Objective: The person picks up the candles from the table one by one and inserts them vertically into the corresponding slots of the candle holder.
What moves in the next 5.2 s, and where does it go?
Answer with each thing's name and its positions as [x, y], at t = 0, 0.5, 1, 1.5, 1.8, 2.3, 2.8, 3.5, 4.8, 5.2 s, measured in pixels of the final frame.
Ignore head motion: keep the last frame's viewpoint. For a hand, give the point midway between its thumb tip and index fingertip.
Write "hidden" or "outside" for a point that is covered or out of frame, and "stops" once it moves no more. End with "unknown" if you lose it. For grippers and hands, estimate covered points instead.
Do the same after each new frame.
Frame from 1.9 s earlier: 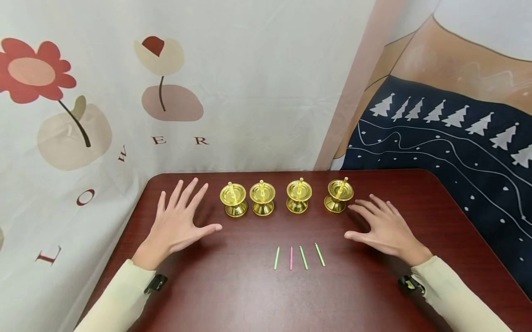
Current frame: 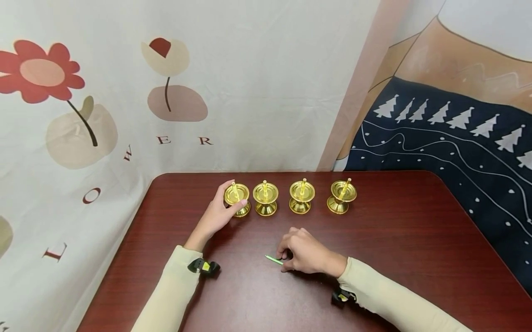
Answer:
thin green candle: [275, 260] [273, 262] [264, 246] [245, 212] [240, 199] [234, 181] stops
right hand: [273, 266] [273, 265] [267, 249] [245, 219] [236, 205] [227, 186] [225, 183] [224, 185] [291, 240] [288, 259]

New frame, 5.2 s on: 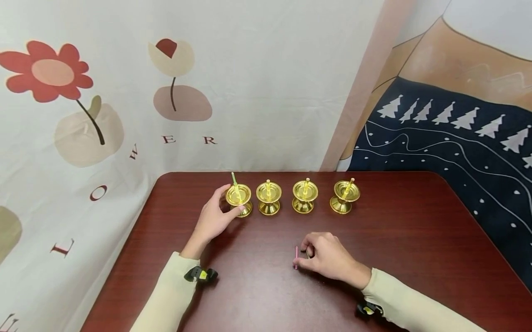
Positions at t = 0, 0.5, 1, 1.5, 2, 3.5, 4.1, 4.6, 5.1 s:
thin pink candle: [297, 257] [295, 256] [294, 255] [292, 256] [289, 260] [276, 190] [273, 172] stops
left hand: [228, 196] [242, 212] [260, 200] [261, 192] [262, 192] stops
right hand: [291, 258] [290, 263] [290, 262] [289, 264] [292, 263] [270, 196] [264, 178] stops

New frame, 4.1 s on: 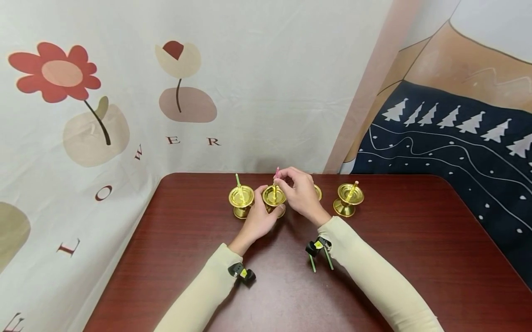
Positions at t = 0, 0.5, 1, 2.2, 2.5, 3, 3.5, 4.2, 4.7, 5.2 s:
left hand: [268, 196] [268, 196] [268, 197] [267, 196] [267, 196] [266, 196] [268, 210] [301, 207] [299, 196] [302, 192]
right hand: [268, 180] [268, 181] [268, 182] [267, 184] [276, 197] [304, 236] [306, 263] [309, 265] [312, 266] [314, 265]

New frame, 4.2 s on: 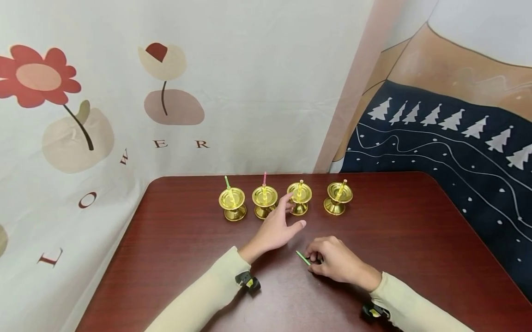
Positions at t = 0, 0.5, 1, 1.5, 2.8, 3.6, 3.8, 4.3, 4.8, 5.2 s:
thin green candle: [303, 258] [304, 258] [303, 261] [311, 242] [306, 174] [304, 175] stops
left hand: [292, 207] [289, 197] [292, 192] [293, 189] [292, 193] [292, 194] [292, 194] [292, 194] [292, 193] [293, 202]
right hand: [301, 265] [304, 265] [306, 264] [312, 246] [297, 180] [296, 182] [295, 182] [299, 189] [315, 234] [316, 259]

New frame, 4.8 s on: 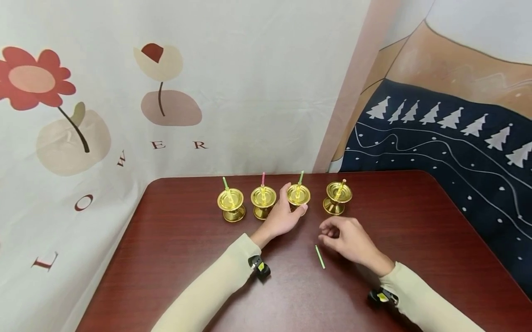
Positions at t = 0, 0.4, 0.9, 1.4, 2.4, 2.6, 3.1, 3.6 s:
thin green candle: [320, 257] [319, 255] [319, 257] [321, 261] [349, 220] [348, 213] [349, 183] [343, 174]
left hand: [290, 193] [292, 203] [315, 217] [327, 201] [333, 191] [332, 191] [331, 192] [327, 192]
right hand: [314, 235] [315, 260] [317, 263] [324, 262] [347, 227] [344, 219] [342, 190] [335, 179]

